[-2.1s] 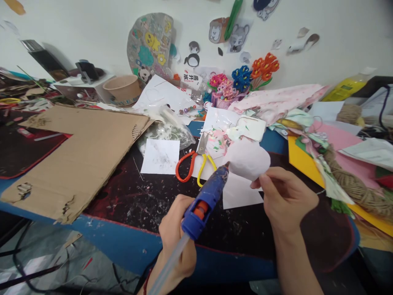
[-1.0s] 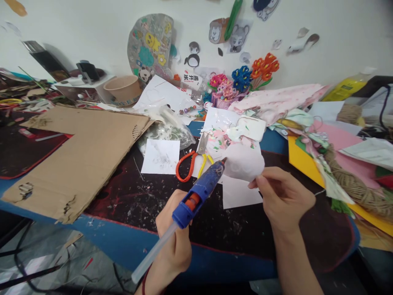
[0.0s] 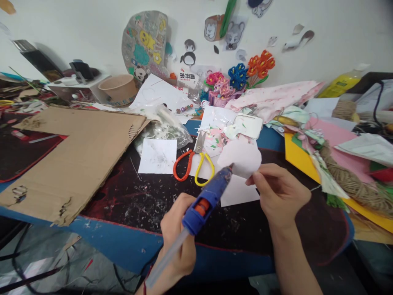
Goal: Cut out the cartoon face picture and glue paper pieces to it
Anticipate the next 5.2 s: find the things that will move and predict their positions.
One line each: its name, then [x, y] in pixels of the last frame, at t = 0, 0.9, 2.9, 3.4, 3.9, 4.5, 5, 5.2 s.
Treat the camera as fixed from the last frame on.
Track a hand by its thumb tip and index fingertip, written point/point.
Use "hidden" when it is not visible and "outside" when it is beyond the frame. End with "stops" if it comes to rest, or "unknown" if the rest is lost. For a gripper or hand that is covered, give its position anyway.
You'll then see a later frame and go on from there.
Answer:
blue hot glue gun: [206, 200] [203, 204] hidden hidden [163, 195] [166, 191] [144, 181] [152, 165]
cartoon face paper cutout: [241, 157] [242, 157] [236, 187] stops
left hand: [191, 210]/[202, 218] [185, 214]/[193, 228] unknown
right hand: [252, 174]/[254, 175] [254, 171]/[255, 172] [222, 199]/[225, 200] [223, 200]/[225, 199] [249, 200]/[242, 175] [234, 212]/[228, 184] [229, 212]/[230, 182] [227, 213]/[228, 182]

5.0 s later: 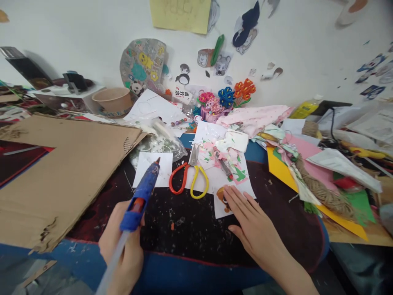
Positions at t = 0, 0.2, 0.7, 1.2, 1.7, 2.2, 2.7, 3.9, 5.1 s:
blue hot glue gun: [141, 197] [149, 179] [153, 176] [151, 180] stops
cartoon face paper cutout: [225, 198] [225, 198] [225, 198] [228, 203] [255, 167] [304, 31] [305, 36] [243, 87] [248, 75]
small white backing paper: [223, 206] [223, 206] [223, 206] [228, 208] [256, 169] [320, 18] [325, 22] [249, 82] [254, 70]
left hand: [137, 213]/[141, 206] [142, 197]/[137, 182] [153, 189]/[145, 176] [231, 203]/[222, 189] [266, 159]/[250, 163] [344, 7]/[282, 57] [340, 43]/[283, 70] [259, 69]/[246, 81] [255, 70]/[235, 94]
right hand: [224, 223]/[224, 194] [222, 225]/[222, 195] [242, 215]/[240, 190] [234, 198]/[238, 194] [265, 168]/[262, 175] [295, 59]/[292, 66] [301, 57]/[297, 60] unknown

